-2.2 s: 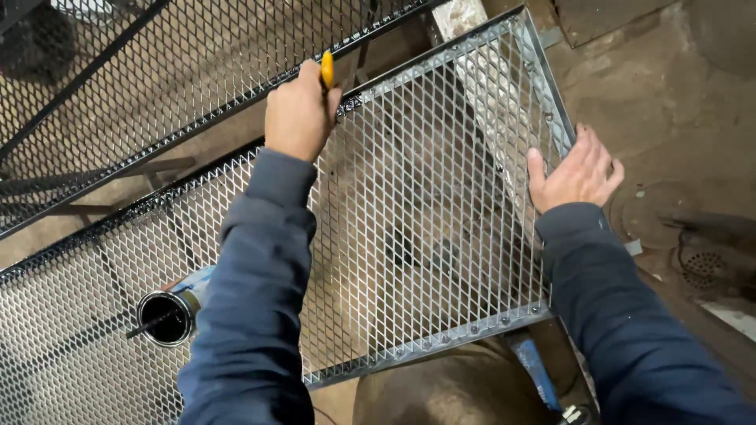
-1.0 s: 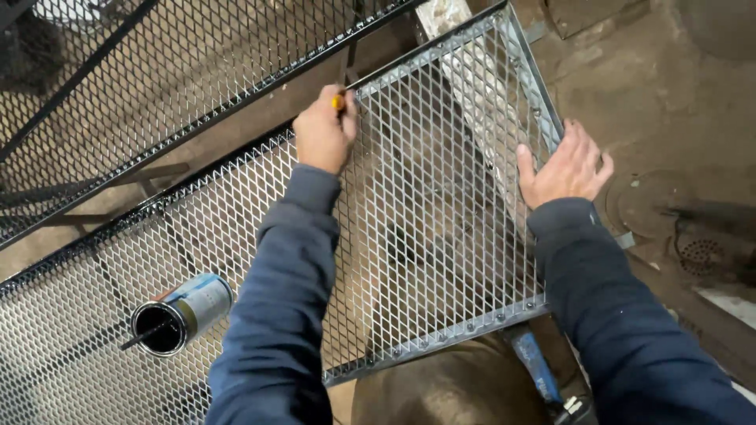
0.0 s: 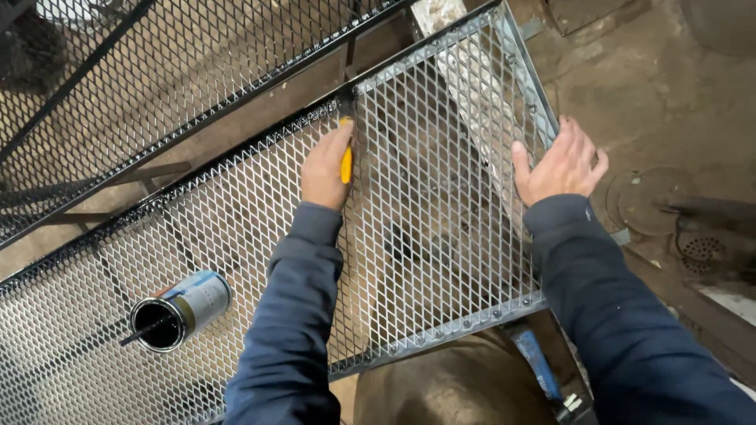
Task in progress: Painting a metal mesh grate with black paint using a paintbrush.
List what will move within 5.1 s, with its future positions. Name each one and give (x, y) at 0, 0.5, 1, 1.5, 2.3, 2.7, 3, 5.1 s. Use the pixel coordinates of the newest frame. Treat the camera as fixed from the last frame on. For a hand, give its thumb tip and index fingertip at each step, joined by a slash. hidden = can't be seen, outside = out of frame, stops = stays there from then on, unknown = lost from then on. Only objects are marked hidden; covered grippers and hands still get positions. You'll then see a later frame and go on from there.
yellow-handled paintbrush: (346, 133) (311, 129) (290, 137) (334, 133) (322, 119) (331, 121) (339, 122) (147, 328)
left hand: (342, 147)/(342, 120) (313, 137)/(307, 120) (297, 140)/(289, 125) (346, 152)/(334, 117) (325, 111)/(319, 106) (333, 116)/(328, 110) (342, 119)/(335, 112) (150, 330)/(135, 324)

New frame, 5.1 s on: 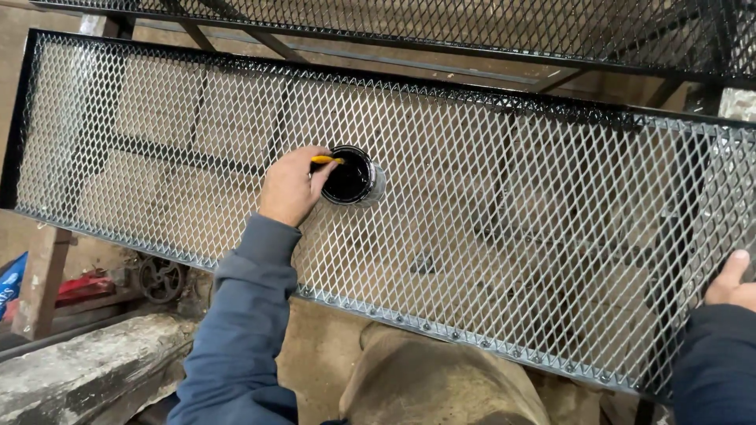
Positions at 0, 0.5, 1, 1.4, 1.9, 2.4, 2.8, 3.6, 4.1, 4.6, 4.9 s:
yellow-handled paintbrush: (332, 162) (330, 162) (291, 194) (456, 172) (648, 106) (628, 103) (651, 109) (654, 106) (633, 110) (608, 115) (603, 113)
left hand: (334, 165)/(326, 152) (330, 165)/(322, 151) (250, 208)/(275, 203) (407, 169)/(432, 169) (647, 105)/(642, 99) (635, 103)/(629, 99) (655, 111)/(650, 103) (665, 109)/(658, 104) (628, 117)/(629, 113) (612, 116)/(610, 111) (598, 117)/(596, 110)

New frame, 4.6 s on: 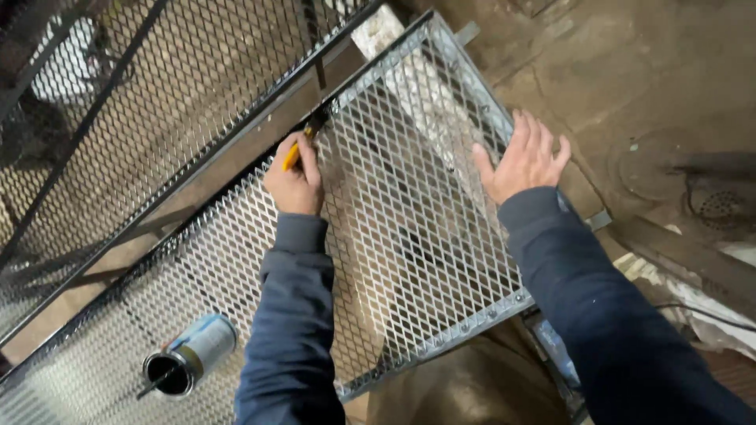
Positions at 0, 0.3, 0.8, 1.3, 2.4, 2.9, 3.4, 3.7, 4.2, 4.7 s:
yellow-handled paintbrush: (305, 137) (302, 138) (307, 125) (323, 127) (342, 55) (360, 54) (327, 78) (320, 116) (279, 154) (306, 146)
left hand: (306, 137)/(305, 132) (299, 146)/(296, 139) (309, 123)/(302, 118) (330, 130)/(324, 115) (358, 60)/(332, 56) (371, 63)/(351, 51) (339, 85)/(318, 78) (327, 119)/(317, 113) (287, 156)/(281, 141) (303, 151)/(300, 135)

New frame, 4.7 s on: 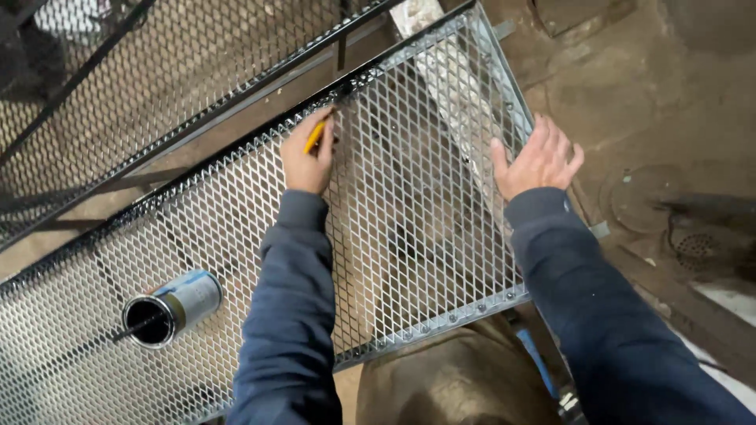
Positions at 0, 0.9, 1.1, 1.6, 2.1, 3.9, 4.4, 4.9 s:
yellow-handled paintbrush: (327, 117) (292, 104) (354, 79) (352, 76) (331, 85) (115, 359) (126, 345) (105, 357)
left hand: (324, 122)/(322, 105) (298, 90)/(297, 100) (362, 71)/(357, 76) (365, 77)/(360, 83) (335, 80)/(327, 92) (114, 365)/(99, 355) (127, 351)/(114, 341) (102, 364)/(88, 361)

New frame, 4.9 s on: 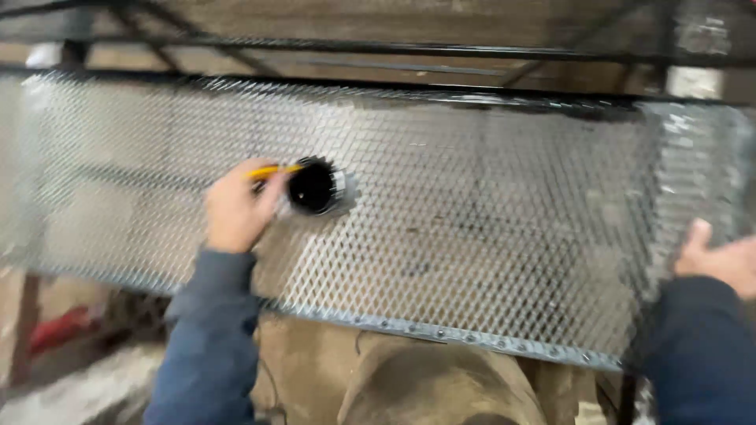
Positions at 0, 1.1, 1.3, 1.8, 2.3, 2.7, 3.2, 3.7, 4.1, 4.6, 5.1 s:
yellow-handled paintbrush: (283, 171) (625, 114) (647, 94) (637, 93) (654, 89) (647, 96) (632, 105) (625, 100) (631, 96) (643, 105) (682, 99)
left hand: (279, 176)/(269, 166) (620, 121)/(619, 110) (648, 99)/(645, 90) (638, 95)/(638, 89) (659, 92)/(660, 84) (650, 100)/(650, 93) (635, 108)/(632, 102) (628, 101)/(625, 98) (632, 96)/(630, 92) (647, 108)/(652, 99) (689, 103)/(694, 94)
right hand: (701, 240)/outside (662, 208)/(735, 199) (664, 209)/(736, 199) (666, 213)/(733, 203) stops

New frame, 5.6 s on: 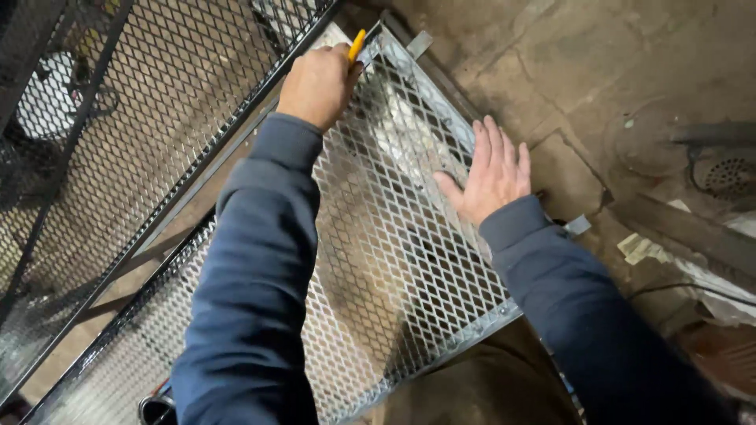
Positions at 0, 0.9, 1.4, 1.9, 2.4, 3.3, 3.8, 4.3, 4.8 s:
yellow-handled paintbrush: (354, 54) (334, 61) (331, 108) (327, 113) (315, 131) (310, 147) (301, 129) (284, 172) (179, 413)
left hand: (361, 65)/(343, 62) (347, 64)/(338, 57) (337, 108)/(333, 99) (329, 117)/(323, 98) (318, 130)/(311, 115) (319, 149)/(313, 136) (305, 121)/(306, 125) (285, 169)/(285, 162) outside
right hand: (438, 175)/(482, 121) (440, 173)/(484, 121) (440, 173)/(484, 119) (440, 173)/(482, 119) (443, 173)/(485, 120) (442, 170)/(486, 118) (444, 170)/(484, 118) (443, 169)/(488, 115) (476, 164)/(513, 123)

